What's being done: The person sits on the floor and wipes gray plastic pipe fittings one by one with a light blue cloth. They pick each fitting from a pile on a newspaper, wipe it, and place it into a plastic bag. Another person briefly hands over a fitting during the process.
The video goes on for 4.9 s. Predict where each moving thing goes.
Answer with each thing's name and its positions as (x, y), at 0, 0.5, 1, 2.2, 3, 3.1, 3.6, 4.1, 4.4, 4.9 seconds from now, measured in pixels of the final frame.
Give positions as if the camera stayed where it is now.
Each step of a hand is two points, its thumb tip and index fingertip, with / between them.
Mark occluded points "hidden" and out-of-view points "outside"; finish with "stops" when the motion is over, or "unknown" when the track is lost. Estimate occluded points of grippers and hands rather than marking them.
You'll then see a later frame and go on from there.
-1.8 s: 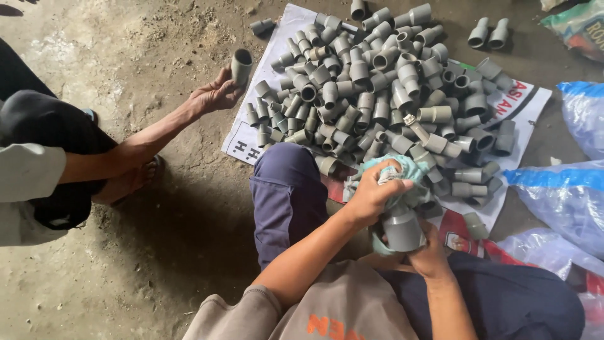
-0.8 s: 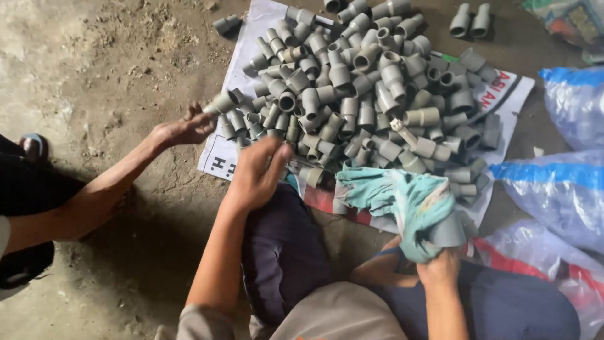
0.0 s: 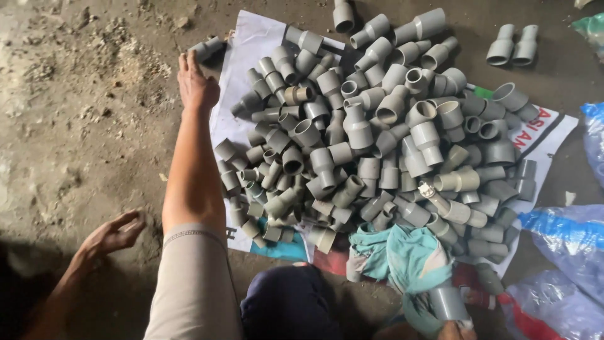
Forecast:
large gray reducer fitting: hidden hidden (442, 294) outside outside outside (507, 339) (508, 338) (511, 329) (482, 306)
light blue cloth: hidden hidden (399, 259) (468, 334) (461, 317) (459, 315) (436, 308) (422, 299) (423, 289) (418, 282)
small gray pipe fitting: (208, 49) (213, 50) (243, 72) hidden hidden hidden hidden hidden hidden hidden
narrow beige pipe piece: (435, 197) (435, 197) (435, 197) (435, 197) (424, 196) (432, 197) (299, 253) (186, 245) (183, 229) (212, 326)
left hand: (210, 79)/(192, 50) (212, 68)/(198, 51) (247, 85)/(232, 84) outside/(452, 329) (422, 187)/(407, 183) (421, 189)/(405, 183) (257, 279)/(252, 266) (191, 249)/(174, 255) (193, 234)/(178, 240) outside/(270, 331)

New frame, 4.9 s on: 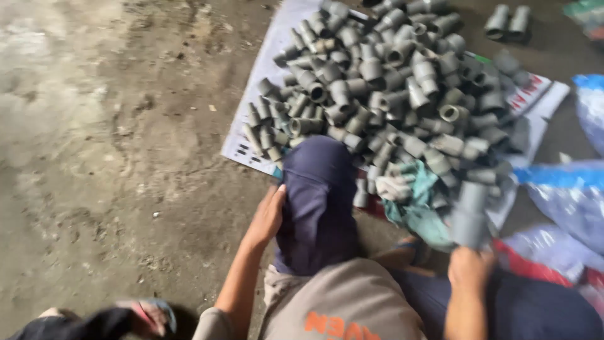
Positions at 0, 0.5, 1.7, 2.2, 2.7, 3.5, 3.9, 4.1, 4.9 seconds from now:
large gray reducer fitting: (470, 216) (448, 197) (438, 199) (440, 179) (457, 247) (424, 215) (444, 210) (441, 219) (443, 205)
light blue cloth: (415, 200) (444, 225) (458, 197) (466, 260) (477, 224) (458, 204) (445, 227) (447, 211) (448, 233)
left hand: (296, 179)/(289, 167) (473, 210)/(451, 195) (449, 201)/(450, 198) (443, 185)/(451, 173) (462, 262)/(456, 249) (431, 189)/(418, 184) (453, 216)/(450, 175) (448, 184)/(436, 179) (452, 184)/(452, 186)
right hand: (461, 233)/(480, 221) (443, 217)/(458, 219) (418, 240)/(424, 247) (482, 273)/(492, 230) (493, 253)/(505, 226) (421, 238)/(450, 203) (458, 225)/(466, 208) (439, 242)/(477, 217) (452, 230)/(473, 204)

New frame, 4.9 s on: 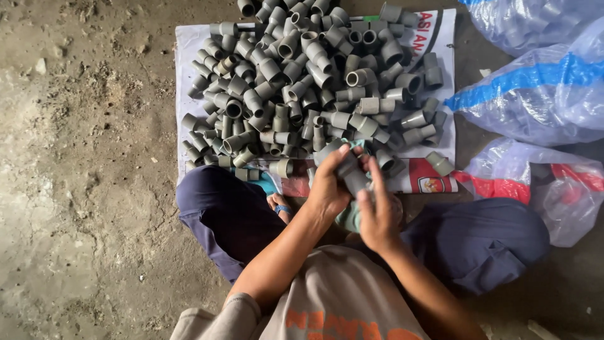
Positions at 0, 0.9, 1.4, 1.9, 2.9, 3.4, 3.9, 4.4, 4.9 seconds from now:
large gray reducer fitting: (347, 170) (327, 156) (341, 169) (327, 155) (352, 131) (361, 95) (352, 88) (309, 94) (279, 108)
light blue cloth: (357, 194) (366, 164) (368, 166) (371, 189) (366, 173) (370, 157) (376, 162) (346, 167) (318, 179)
left hand: (349, 148)/(355, 149) (334, 140)/(341, 136) (355, 163)/(363, 136) (336, 149)/(339, 141) (339, 120)/(344, 116) (333, 76)/(341, 74) (320, 54)/(336, 74) (278, 80)/(265, 74) (278, 89)/(290, 86)
right hand: (359, 189)/(366, 159) (345, 187)/(352, 153) (369, 176)/(368, 143) (374, 196)/(376, 173) (356, 153)/(358, 139) (378, 123)/(382, 121) (409, 119)/(407, 94) (353, 135)/(334, 119) (304, 164)/(295, 143)

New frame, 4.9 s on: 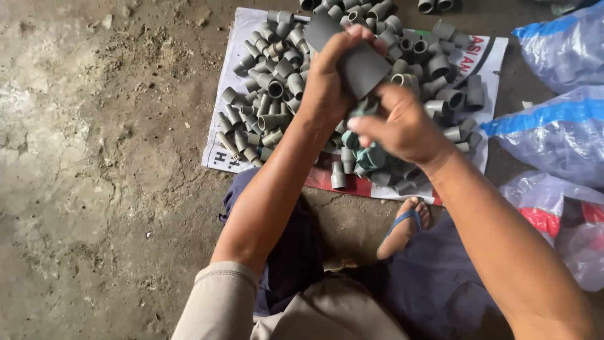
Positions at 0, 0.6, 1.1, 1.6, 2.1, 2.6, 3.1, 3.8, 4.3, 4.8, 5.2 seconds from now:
large gray reducer fitting: (348, 56) (346, 54) (492, 42) (513, 65) (501, 56) (509, 74) (503, 78) (496, 85) (489, 89) stops
light blue cloth: (366, 140) (343, 125) (442, 104) (490, 95) (472, 97) (476, 116) (467, 122) (455, 127) stops
olive-gray pipe fitting: (274, 122) (274, 122) (273, 119) (273, 117) (376, 60) (420, 73) (404, 82) (380, 88) (387, 88) (407, 96) (418, 102)
left hand: (357, 30)/(366, 34) (349, 23)/(368, 42) (280, 106)/(273, 115) (281, 131)/(276, 124) (377, 76)/(365, 49) (420, 91)/(404, 59) (403, 95)/(387, 71) (359, 84)/(371, 88) (363, 88)/(368, 90) (396, 108)/(375, 76) (408, 122)/(397, 88)
right hand: (356, 120)/(351, 100) (356, 109)/(357, 110) (527, 54)/(520, 76) (542, 71)/(535, 83) (517, 58)/(524, 73) (525, 84)/(537, 96) (512, 98)/(525, 107) (496, 98)/(515, 113) (493, 103)/(515, 117) stops

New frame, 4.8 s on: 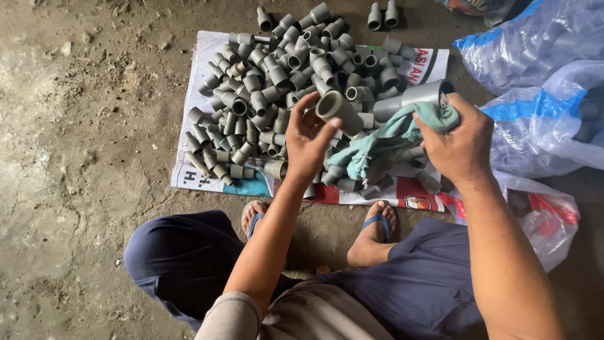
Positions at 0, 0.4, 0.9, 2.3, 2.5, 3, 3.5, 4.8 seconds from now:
large gray reducer fitting: (413, 102) (413, 103) (409, 103) (379, 128) (379, 130) (375, 117) (361, 95) (283, 53)
light blue cloth: (392, 137) (391, 139) (389, 138) (354, 154) (354, 155) (363, 145) (367, 134) (348, 98)
olive-gray pipe fitting: (339, 112) (346, 118) (342, 120) (216, 172) (216, 166) (209, 162) hidden hidden
left hand: (338, 123)/(319, 95) (351, 134)/(337, 106) (348, 136)/(333, 106) (217, 171)/(213, 177) (226, 172)/(219, 173) (295, 148)/(306, 166) (324, 123)/(329, 80) (309, 63)/(314, 81)
right hand: (417, 114)/(437, 125) (417, 114)/(437, 127) (414, 118)/(436, 128) (390, 140)/(403, 142) (391, 144)/(400, 141) (388, 130)/(399, 135) (381, 121)/(377, 126) (378, 76)/(379, 78)

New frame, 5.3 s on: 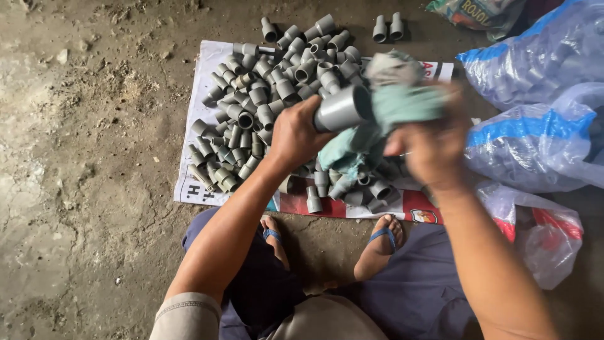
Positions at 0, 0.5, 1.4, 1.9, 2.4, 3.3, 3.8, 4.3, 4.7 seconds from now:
large gray reducer fitting: (338, 110) (347, 140) (322, 120) (337, 145) (343, 147) (296, 116) (294, 110) (403, 94) (526, 109)
light blue cloth: (387, 113) (358, 163) (373, 118) (339, 173) (341, 178) (321, 191) (361, 161) (350, 161) (333, 147)
left hand: (339, 134)/(324, 113) (337, 160)/(340, 124) (332, 131)/(326, 115) (336, 163)/(338, 138) (347, 166)/(341, 133) (287, 87)/(312, 101) (295, 94)/(316, 95) (359, 175)/(346, 151) (329, 125)/(336, 136)
right hand: (402, 102)/(407, 91) (346, 146)/(346, 153) (379, 124)/(372, 98) (342, 173)/(345, 156) (342, 164)/(351, 159) (329, 151)/(323, 138) (378, 111)/(372, 96) (373, 138)/(374, 100) (487, 143)/(500, 114)

